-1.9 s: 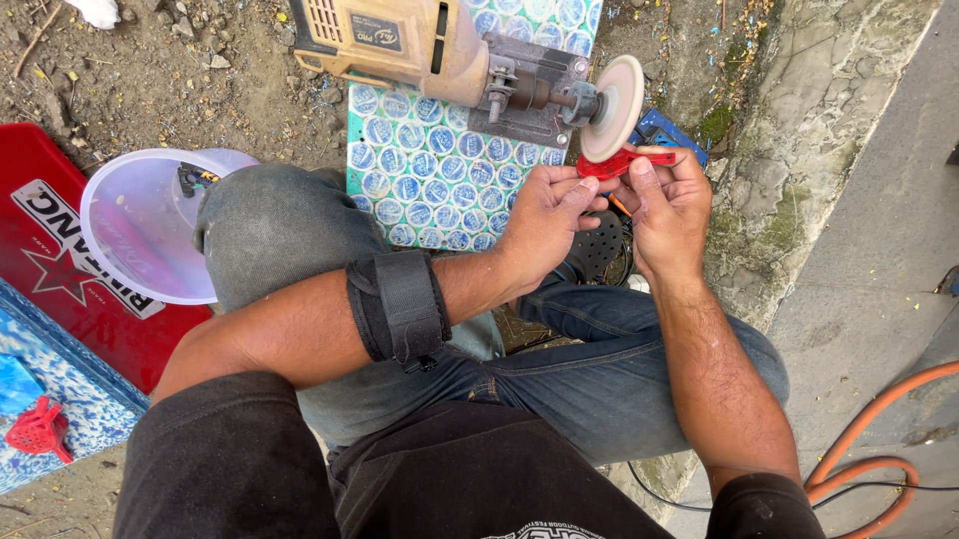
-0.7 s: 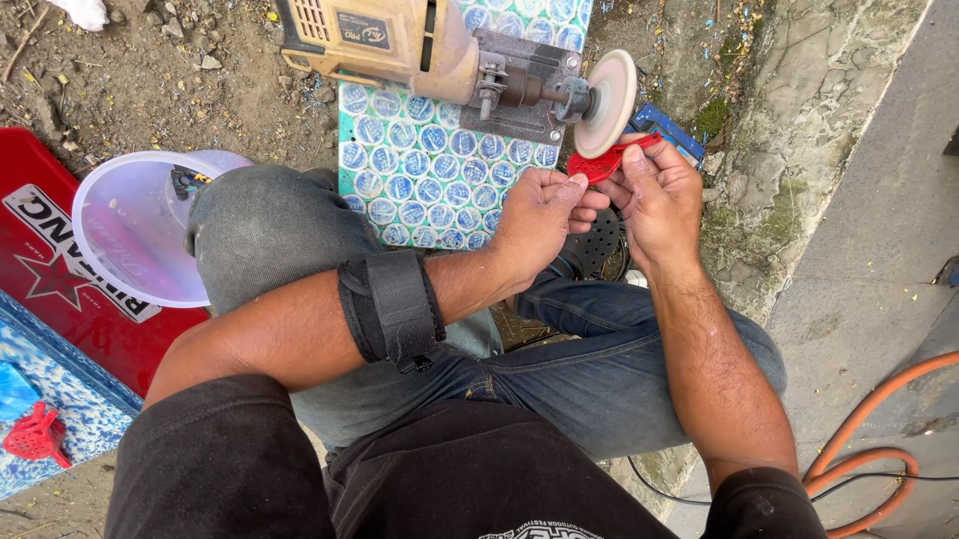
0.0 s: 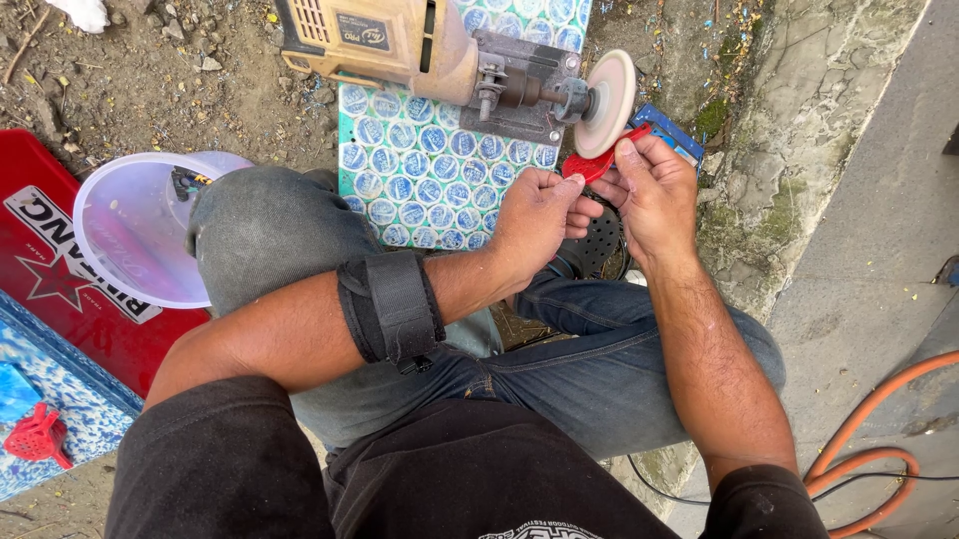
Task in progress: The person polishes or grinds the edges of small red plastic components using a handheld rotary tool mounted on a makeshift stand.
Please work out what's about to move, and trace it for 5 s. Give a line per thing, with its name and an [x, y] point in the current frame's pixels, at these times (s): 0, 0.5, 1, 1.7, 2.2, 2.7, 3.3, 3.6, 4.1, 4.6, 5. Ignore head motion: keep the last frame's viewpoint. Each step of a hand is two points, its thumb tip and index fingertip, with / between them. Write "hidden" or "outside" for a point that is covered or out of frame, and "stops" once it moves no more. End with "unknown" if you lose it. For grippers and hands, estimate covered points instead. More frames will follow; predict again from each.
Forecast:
left hand: [577, 176]/[571, 187] [582, 180]/[577, 194] [584, 182]/[579, 200] [594, 185]/[569, 196] [599, 186]/[574, 182] [599, 187]/[568, 191] [589, 185]/[564, 187] [586, 180]/[566, 184] stops
right hand: [626, 144]/[611, 138] [626, 137]/[610, 143] [624, 136]/[606, 142] [620, 141]/[602, 140] [616, 140]/[602, 122] [618, 171]/[602, 129] [600, 177]/[592, 134] [600, 169]/[592, 133] [604, 162]/[588, 136] stops

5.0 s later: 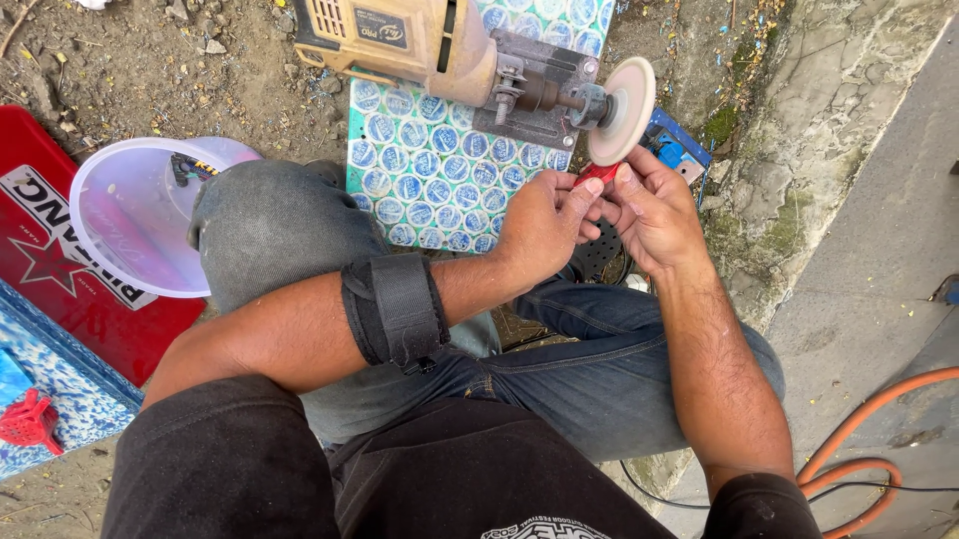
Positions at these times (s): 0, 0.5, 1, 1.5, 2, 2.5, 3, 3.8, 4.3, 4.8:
small red plastic paddle-shaped piece: [599, 172] [604, 178] [607, 185] [597, 180] [402, 211] [579, 138] [654, 143] [617, 128] [639, 125] [635, 123]
left hand: [593, 183]/[585, 191] [604, 197]/[586, 195] [613, 204]/[587, 200] [603, 194]/[576, 197] [386, 238]/[391, 249] [577, 167]/[556, 169] [659, 160]/[629, 142] [577, 144]/[565, 139] [600, 153]/[588, 159] [609, 152]/[593, 158]
right hand: [622, 165]/[603, 145] [626, 177]/[606, 139] [637, 186]/[607, 149] [628, 178]/[598, 153] [418, 212]/[386, 208] [591, 127]/[568, 132] [660, 121]/[632, 110] [638, 158]/[634, 99] [652, 129]/[644, 100] [657, 123]/[637, 102]

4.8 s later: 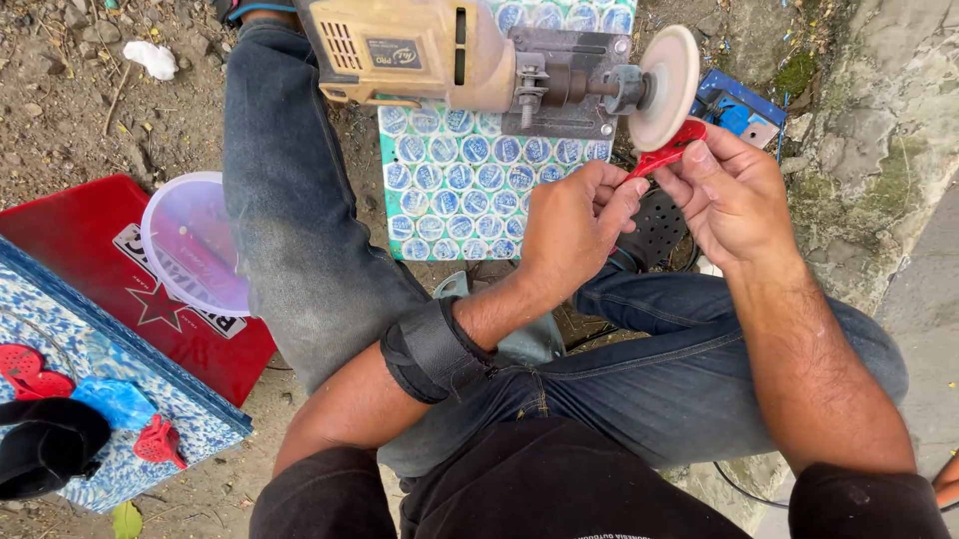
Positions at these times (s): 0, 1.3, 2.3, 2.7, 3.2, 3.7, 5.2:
small red plastic paddle-shaped piece: [671, 148] [659, 152] [660, 165] [662, 165] [660, 167] [661, 165] [664, 153]
left hand: [645, 186]/[630, 188] [633, 185]/[623, 188] [639, 204]/[628, 200] [644, 206]/[632, 201] [639, 214]/[626, 207] [641, 206]/[628, 200] [633, 179]/[627, 171]

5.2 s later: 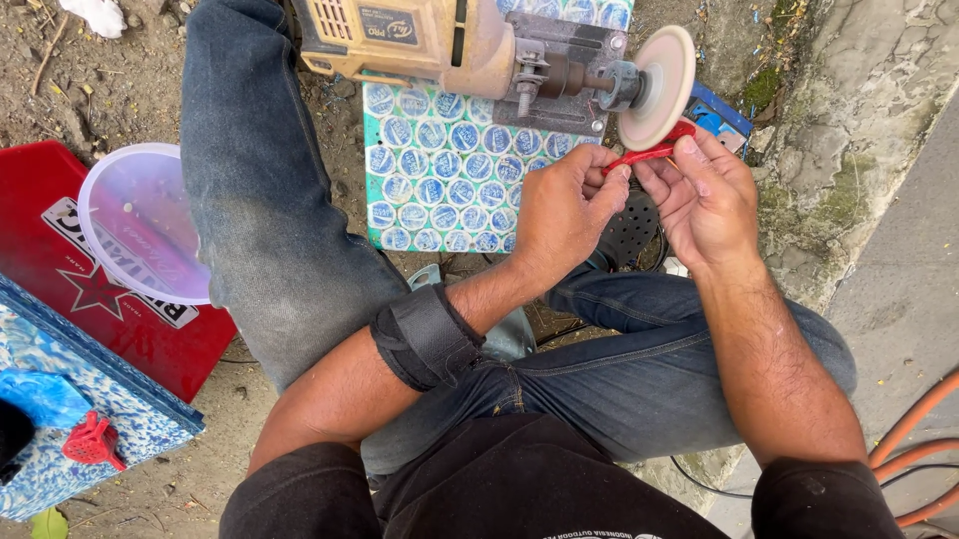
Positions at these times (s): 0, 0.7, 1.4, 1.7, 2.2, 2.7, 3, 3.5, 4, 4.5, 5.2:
small red plastic paddle-shaped piece: [656, 148] [654, 145] [674, 130] [684, 122] [697, 129] [682, 142] [672, 137] [666, 139] [661, 138] [666, 141] [686, 141]
left hand: [627, 172]/[619, 164] [621, 163]/[615, 159] [628, 161]/[597, 150] [622, 176]/[603, 158] [630, 171]/[604, 159] [621, 180]/[607, 161] [617, 182]/[601, 156] [616, 179]/[602, 156] [618, 179]/[601, 152] [618, 182]/[606, 157] [624, 181]/[607, 167]
right hand: [687, 141]/[664, 117] [683, 133]/[660, 114] [698, 127]/[692, 108] [706, 128]/[711, 100] [686, 152]/[743, 114] [665, 167]/[731, 132] [646, 164]/[711, 128] [643, 164]/[709, 128] [634, 165]/[699, 126] [643, 167]/[707, 131] [667, 165]/[732, 133]

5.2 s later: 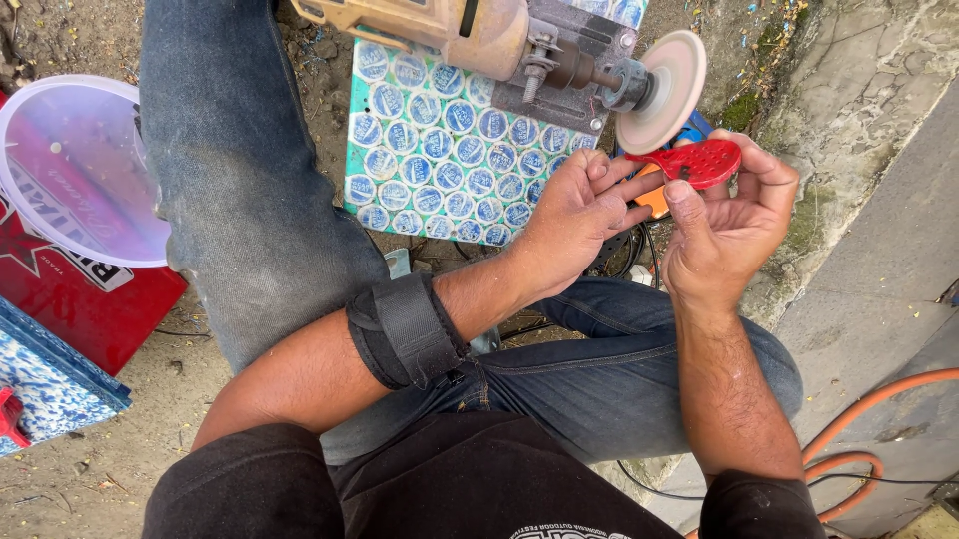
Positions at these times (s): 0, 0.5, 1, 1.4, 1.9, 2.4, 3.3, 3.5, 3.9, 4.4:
small red plastic paddle-shaped piece: [695, 162] [698, 158] [701, 156] [692, 155] [684, 155] [674, 156] [688, 159] [703, 163] [699, 161] [749, 195]
right hand: [675, 183]/[740, 160] [680, 177]/[750, 148] [687, 174]/[753, 147] [675, 176]/[741, 147] [661, 175]/[728, 154] [651, 176]/[718, 152] [671, 180]/[737, 163] [686, 183]/[757, 160] [691, 180]/[754, 156] [759, 238]/[811, 171]

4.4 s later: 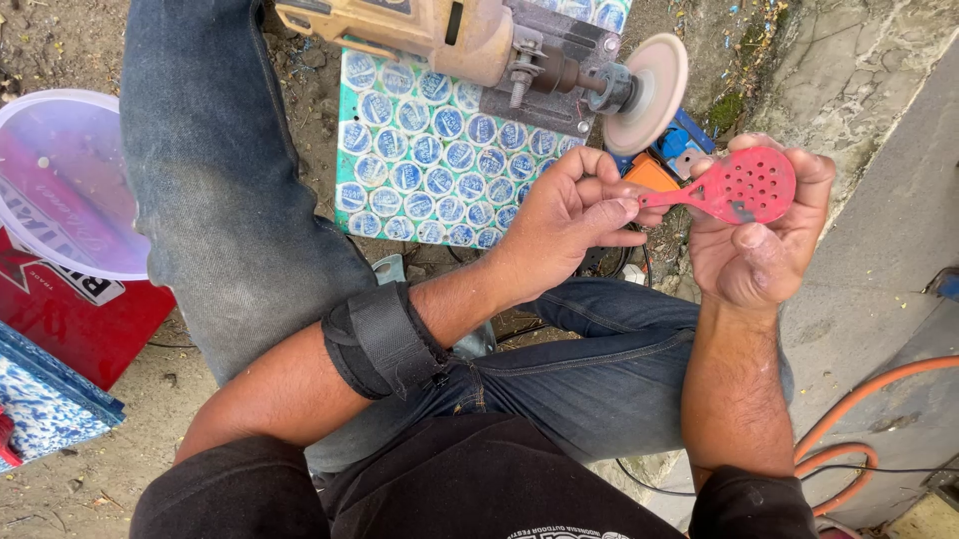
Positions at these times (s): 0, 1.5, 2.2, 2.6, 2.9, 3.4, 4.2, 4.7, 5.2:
small red plastic paddle-shaped piece: [734, 189] [631, 165] stops
left hand: [627, 203]/[613, 185] [615, 192]/[624, 169] [623, 174]/[627, 162] stops
right hand: [745, 231]/[794, 163] [680, 122]/[648, 108] [666, 127]/[629, 120] [670, 126]/[636, 117] [666, 130]/[636, 116] [660, 136]/[631, 124] [664, 137]/[633, 123] [664, 139]/[631, 124] [656, 139]/[626, 129]

